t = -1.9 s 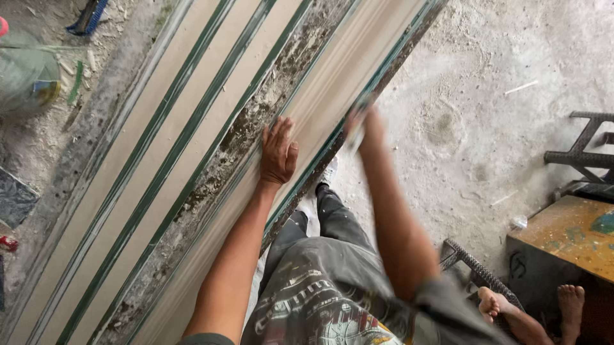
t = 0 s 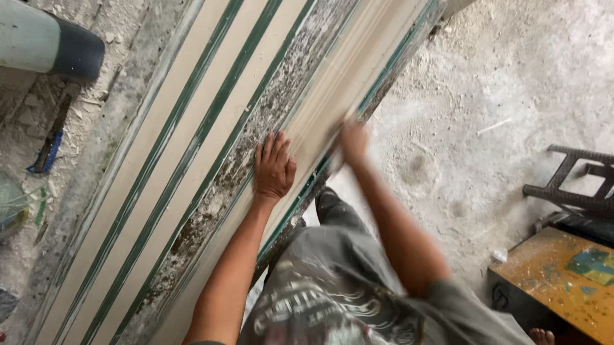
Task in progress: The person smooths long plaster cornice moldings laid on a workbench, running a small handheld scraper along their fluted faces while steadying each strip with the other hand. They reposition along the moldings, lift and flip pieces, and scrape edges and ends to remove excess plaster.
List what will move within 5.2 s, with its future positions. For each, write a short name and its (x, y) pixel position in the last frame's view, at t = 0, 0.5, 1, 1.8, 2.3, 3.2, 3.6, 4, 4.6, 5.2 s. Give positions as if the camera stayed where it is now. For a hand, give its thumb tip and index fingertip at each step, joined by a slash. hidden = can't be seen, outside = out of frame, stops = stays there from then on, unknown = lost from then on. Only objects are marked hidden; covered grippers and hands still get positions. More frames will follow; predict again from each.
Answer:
small handheld metal scraper: (343, 142) (308, 196) (401, 61) (326, 171) (409, 50) (369, 111) (415, 49) outside outside outside
left hand: (295, 153)/(292, 133) (297, 152)/(296, 132) (297, 151)/(296, 135) (298, 153)/(295, 135) (340, 94)/(327, 70) (347, 75)/(341, 56) (349, 74)/(344, 54) (351, 69)/(346, 50) (344, 71)/(335, 53) (332, 65)/(320, 49)
right hand: (345, 112)/(349, 112) (315, 148)/(330, 140) (400, 21)/(388, 40) (333, 132)/(335, 133) (411, 2)/(401, 18) (391, 56)/(376, 71) (440, 6)/(413, 20) outside outside outside

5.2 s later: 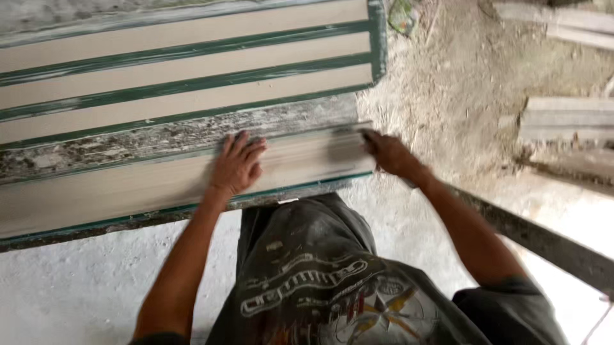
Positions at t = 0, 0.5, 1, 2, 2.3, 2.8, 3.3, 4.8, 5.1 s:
small handheld metal scraper: (386, 155) (456, 164) (345, 154) (334, 148) (393, 141) (384, 143) (322, 137) (190, 130) (207, 118)
left hand: (260, 166)/(263, 148) (268, 165)/(267, 146) (277, 182)/(265, 146) (277, 190)/(269, 148) (278, 187)/(271, 147) (279, 184)/(270, 145) (248, 160)/(219, 149) (188, 143)/(125, 174) (170, 146)/(111, 175)
right hand: (367, 144)/(361, 133) (436, 143)/(440, 135) (362, 138)/(349, 138) (356, 138)/(343, 133) (388, 133)/(389, 131) (377, 147)/(374, 136) (329, 145)/(321, 137) (164, 144)/(175, 131) (176, 131)/(187, 121)

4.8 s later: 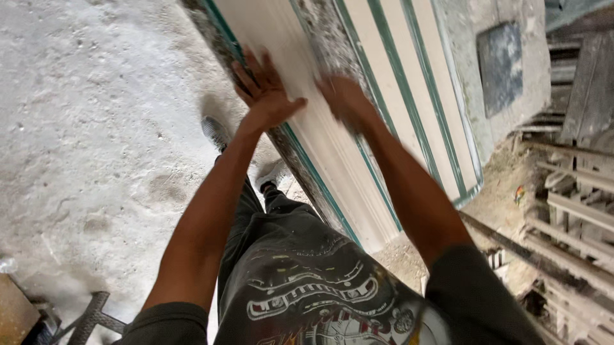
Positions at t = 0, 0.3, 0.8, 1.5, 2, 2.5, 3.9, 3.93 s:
small handheld metal scraper: (338, 103) (352, 115) (347, 118) (365, 151) (350, 100) (421, 263) (400, 219) (397, 211)
left hand: (310, 96)/(261, 41) (306, 82)/(260, 29) (296, 63)/outside (297, 77)/(245, 3) (290, 72)/(240, 3) (300, 107)/(263, 70) (309, 112)/(268, 62) (310, 112)/(269, 62)
right hand: (320, 84)/(322, 83) (332, 90)/(331, 90) (327, 96)/(335, 88) (352, 139)/(354, 125) (344, 83)/(344, 101) (415, 261)/(417, 248) (394, 221)/(397, 218) (391, 214)/(393, 212)

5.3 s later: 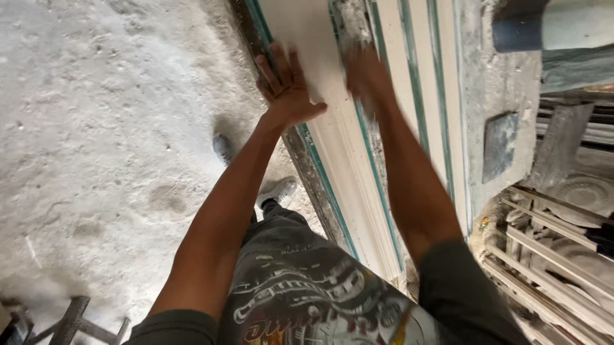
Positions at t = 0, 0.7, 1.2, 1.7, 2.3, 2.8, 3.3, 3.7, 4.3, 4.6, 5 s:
small handheld metal scraper: (361, 84) (368, 142) (331, 18) (340, 65) outside (345, 72) outside outside outside outside (372, 148)
left hand: (330, 102)/(291, 40) (324, 116)/(289, 55) (329, 125)/(296, 65) (292, 37)/(281, 45) outside outside outside outside outside outside outside
right hand: (355, 64)/(355, 76) (353, 128)/(356, 115) outside (324, 47)/(331, 40) outside (327, 57)/(337, 50) outside outside outside outside (369, 136)/(369, 145)

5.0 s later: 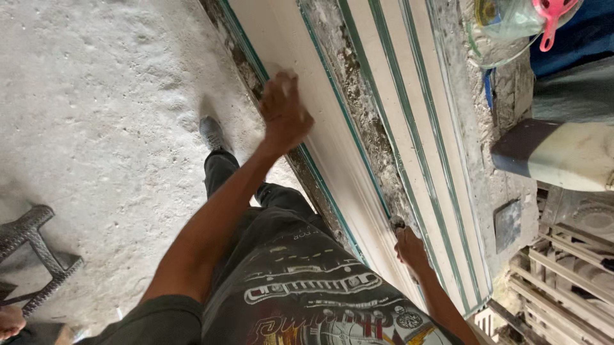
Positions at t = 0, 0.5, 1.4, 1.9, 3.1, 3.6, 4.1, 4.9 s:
small handheld metal scraper: (401, 235) (332, 86) (346, 119) outside (318, 35) (304, 39) outside outside
left hand: (306, 113)/(290, 70) (300, 62)/outside (302, 80)/(260, 10) (300, 84)/(262, 21) outside outside outside outside
right hand: (398, 227)/(397, 231) (329, 83)/(328, 73) (342, 113)/(343, 91) outside (300, 34)/(305, 17) (297, 20)/(301, 34) outside outside

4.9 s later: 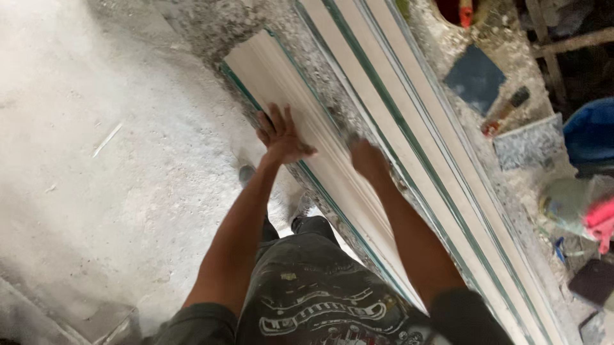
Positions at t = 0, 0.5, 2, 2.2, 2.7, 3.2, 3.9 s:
small handheld metal scraper: (357, 146) (361, 154) (357, 161) (307, 88) (367, 182) (334, 143) (347, 171)
left hand: (320, 151)/(283, 100) (321, 158)/(289, 103) (327, 159)/(296, 107) (327, 155)/(295, 102) (321, 176)/(303, 118) (312, 180)/(299, 123) (275, 149)/(274, 113)
right hand: (352, 149)/(357, 148) (347, 149)/(349, 135) (344, 154)/(345, 142) (290, 79)/(292, 68) (351, 174)/(355, 158) (324, 142)/(327, 125) (340, 168)/(343, 168)

